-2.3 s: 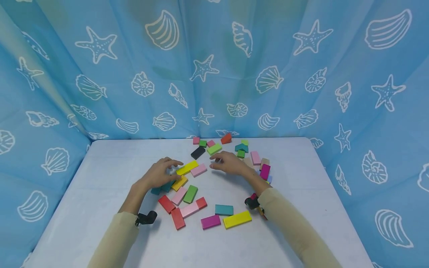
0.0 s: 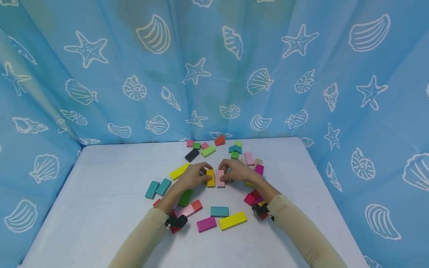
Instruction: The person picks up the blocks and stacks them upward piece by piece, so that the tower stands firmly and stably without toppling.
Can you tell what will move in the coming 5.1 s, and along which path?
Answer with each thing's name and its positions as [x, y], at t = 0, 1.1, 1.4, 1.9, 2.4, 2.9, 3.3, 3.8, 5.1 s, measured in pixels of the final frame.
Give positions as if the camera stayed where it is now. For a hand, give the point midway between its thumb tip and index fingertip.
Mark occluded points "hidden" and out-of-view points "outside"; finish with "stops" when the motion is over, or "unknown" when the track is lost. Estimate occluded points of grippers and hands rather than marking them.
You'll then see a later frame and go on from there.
green block: [186, 197] [186, 197] [186, 197] [186, 197] [186, 197] [186, 197] [186, 197] [187, 195] [205, 181]
tan wooden block: [242, 166] [242, 166] [242, 166] [242, 166] [242, 166] [242, 166] [242, 166] [244, 167] [228, 180]
left hand: [216, 172] [217, 174] [217, 174] [217, 174] [211, 171] [192, 187] [191, 194] [192, 190] [209, 175]
right hand: [223, 173] [222, 174] [222, 174] [222, 174] [226, 168] [243, 160] [242, 163] [244, 162] [230, 173]

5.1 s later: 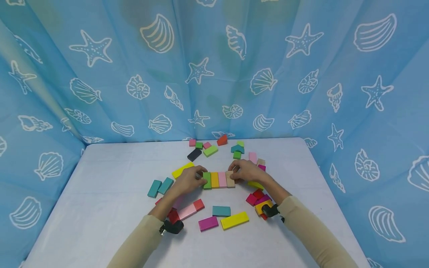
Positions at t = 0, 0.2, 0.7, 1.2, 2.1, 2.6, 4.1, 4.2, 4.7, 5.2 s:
left hand: [211, 175] [211, 175] [212, 174] [212, 174] [212, 174] [211, 174] [195, 177] [191, 182] [184, 193] [185, 196]
right hand: [232, 172] [232, 173] [232, 175] [233, 174] [232, 174] [232, 174] [243, 164] [245, 161] [256, 155] [254, 159]

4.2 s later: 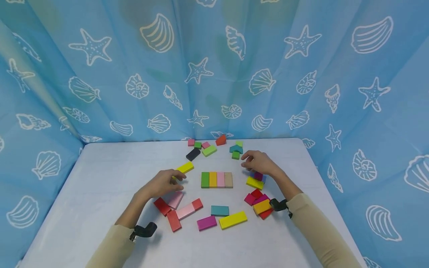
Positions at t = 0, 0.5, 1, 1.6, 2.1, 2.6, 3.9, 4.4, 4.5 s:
pink block: [176, 199] [176, 199] [177, 198] [181, 201] [183, 197] [197, 173] [210, 168] stops
pink block: [251, 157] [251, 157] [249, 157] [243, 160] [242, 160] [230, 163] [224, 168] stops
left hand: [190, 181] [182, 193] [184, 196] [186, 199] [190, 194] [201, 170] [212, 165] stops
right hand: [244, 161] [254, 155] [253, 159] [248, 160] [247, 158] [235, 161] [229, 165] stops

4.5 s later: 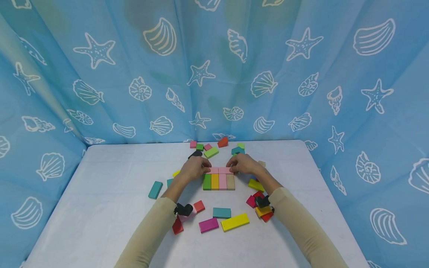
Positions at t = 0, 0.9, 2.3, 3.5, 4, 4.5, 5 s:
left hand: [215, 168] [215, 168] [176, 172] [176, 183] [176, 183] [178, 183] [183, 180]
right hand: [230, 167] [230, 167] [252, 174] [254, 183] stops

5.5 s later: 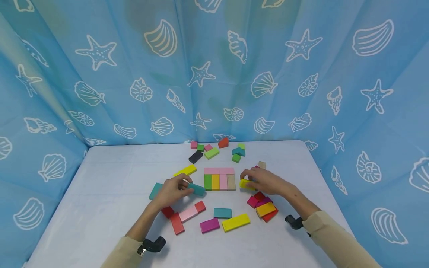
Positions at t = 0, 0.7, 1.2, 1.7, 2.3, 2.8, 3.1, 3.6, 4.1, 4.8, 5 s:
teal block: [196, 189] [207, 196] [211, 196] stops
short yellow block: [247, 184] [234, 196] [232, 195] [229, 194] stops
left hand: [197, 185] [206, 192] [209, 192] [210, 191] [210, 191] [209, 190] [209, 190] [211, 191] [211, 191] [210, 189] [210, 187]
right hand: [245, 182] [236, 193] [235, 192] [234, 192] [235, 191] [235, 190] [234, 191] [234, 191] [235, 191] [259, 165] [260, 166]

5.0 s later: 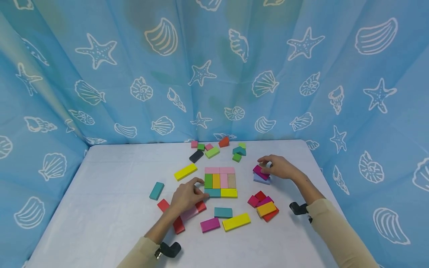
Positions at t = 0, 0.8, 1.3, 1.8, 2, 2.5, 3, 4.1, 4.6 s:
magenta block: [261, 172] [259, 172] [241, 172] [218, 179] [214, 180] stops
right hand: [261, 165] [259, 170] [240, 168] [220, 173] stops

